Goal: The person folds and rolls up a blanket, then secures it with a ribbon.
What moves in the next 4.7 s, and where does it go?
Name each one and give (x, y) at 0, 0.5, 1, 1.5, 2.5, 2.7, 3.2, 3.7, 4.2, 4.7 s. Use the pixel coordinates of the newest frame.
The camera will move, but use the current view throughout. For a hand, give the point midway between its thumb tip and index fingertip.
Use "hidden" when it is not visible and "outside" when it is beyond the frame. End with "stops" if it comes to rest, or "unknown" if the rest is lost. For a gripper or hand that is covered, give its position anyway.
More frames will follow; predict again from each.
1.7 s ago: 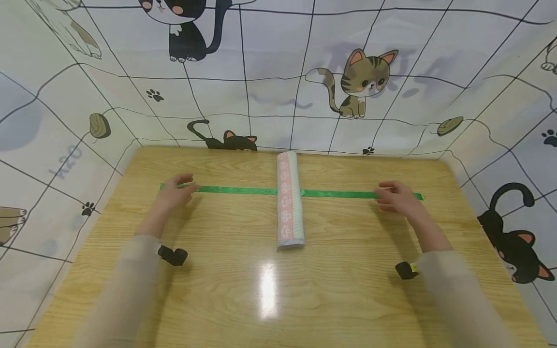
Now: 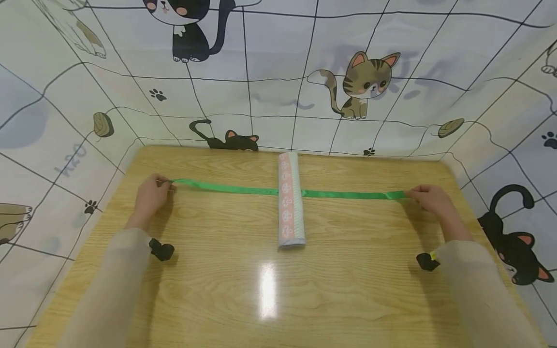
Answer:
green ribbon: (292, 192) (292, 190) (292, 190) (300, 192) (274, 192) stops
left hand: (173, 181) (193, 147) (227, 160) (276, 182) (243, 192) (240, 206) (229, 235) (216, 212) (223, 189) (223, 198)
right hand: (411, 192) (392, 159) (350, 149) (295, 169) (296, 205) (293, 210) (291, 212) (290, 213) unknown

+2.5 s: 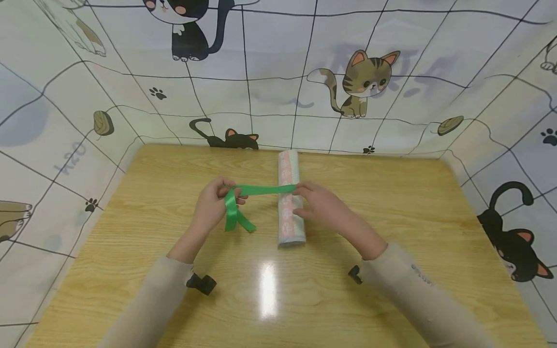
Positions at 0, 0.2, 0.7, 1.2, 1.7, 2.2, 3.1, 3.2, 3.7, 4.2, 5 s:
green ribbon: (274, 190) (274, 191) (275, 192) (275, 192) (275, 191) (275, 191) (278, 190) (278, 190) (287, 192) (286, 194) (296, 196)
left hand: (243, 191) (240, 204) (229, 233) (216, 210) (223, 187) (224, 196) (225, 162) (234, 162) (298, 193) (320, 223) (297, 204)

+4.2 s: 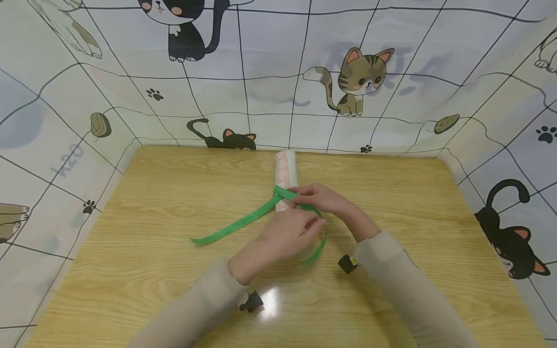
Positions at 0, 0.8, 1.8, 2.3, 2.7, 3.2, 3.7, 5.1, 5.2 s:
green ribbon: (284, 193) (294, 195) (294, 194) (294, 193) (297, 195) (297, 195) (298, 195) (297, 190) (297, 190)
left hand: (317, 222) (295, 203) (294, 205) (296, 206) (295, 203) (294, 200) (293, 198) (290, 186) (289, 185)
right hand: (298, 204) (308, 204) (316, 220) (306, 201) (309, 203) (310, 203) (311, 202) (306, 205) (306, 205)

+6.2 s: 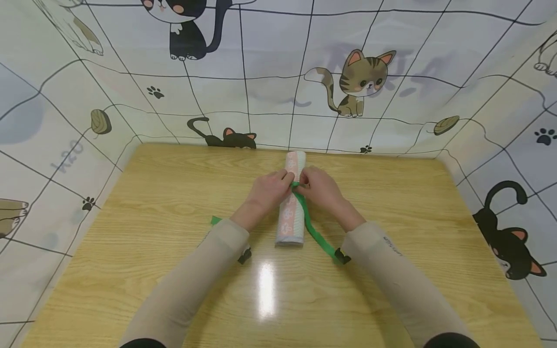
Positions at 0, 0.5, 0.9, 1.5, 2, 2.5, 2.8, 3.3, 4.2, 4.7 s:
left hand: (293, 184) (294, 184) (294, 185) (297, 186) (295, 187) (295, 188) (295, 190) (295, 192) (294, 193) (288, 197)
right hand: (302, 187) (297, 185) (299, 184) (297, 181) (301, 183) (303, 182) (304, 182) (302, 179) (324, 159) (351, 160)

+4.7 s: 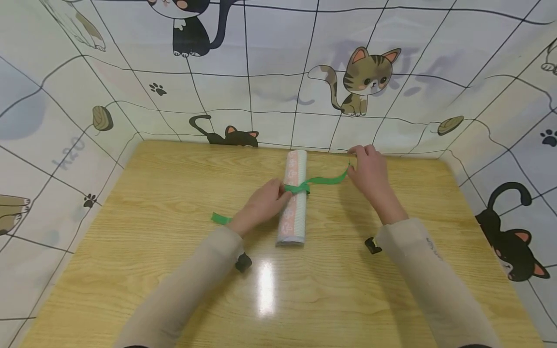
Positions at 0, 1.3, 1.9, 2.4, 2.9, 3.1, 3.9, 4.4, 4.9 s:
rolled pink and white blanket: (294, 196) (297, 197) (297, 197) (297, 197) (299, 201) (299, 204) (298, 208) stops
left hand: (290, 195) (283, 194) (277, 199) (275, 203) (272, 212) (268, 215) (266, 219) (271, 218) (276, 212)
right hand: (354, 159) (319, 171) (328, 172) (331, 173) (334, 174) (334, 176) (335, 180) (333, 182) (330, 184)

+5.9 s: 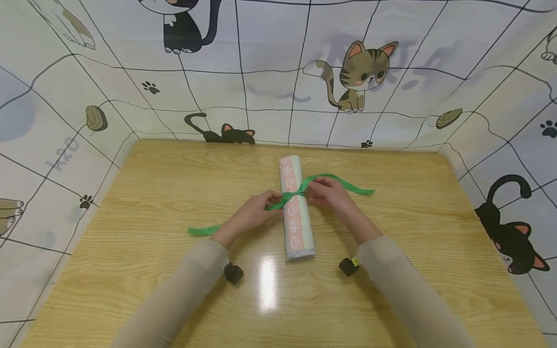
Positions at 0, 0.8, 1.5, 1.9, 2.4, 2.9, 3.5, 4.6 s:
left hand: (286, 205) (292, 190) (311, 186) (313, 182) (314, 178) (315, 177) (313, 173) (275, 232)
right hand: (314, 183) (312, 167) (317, 163) (321, 164) (311, 175) (309, 183) (305, 187) (305, 186)

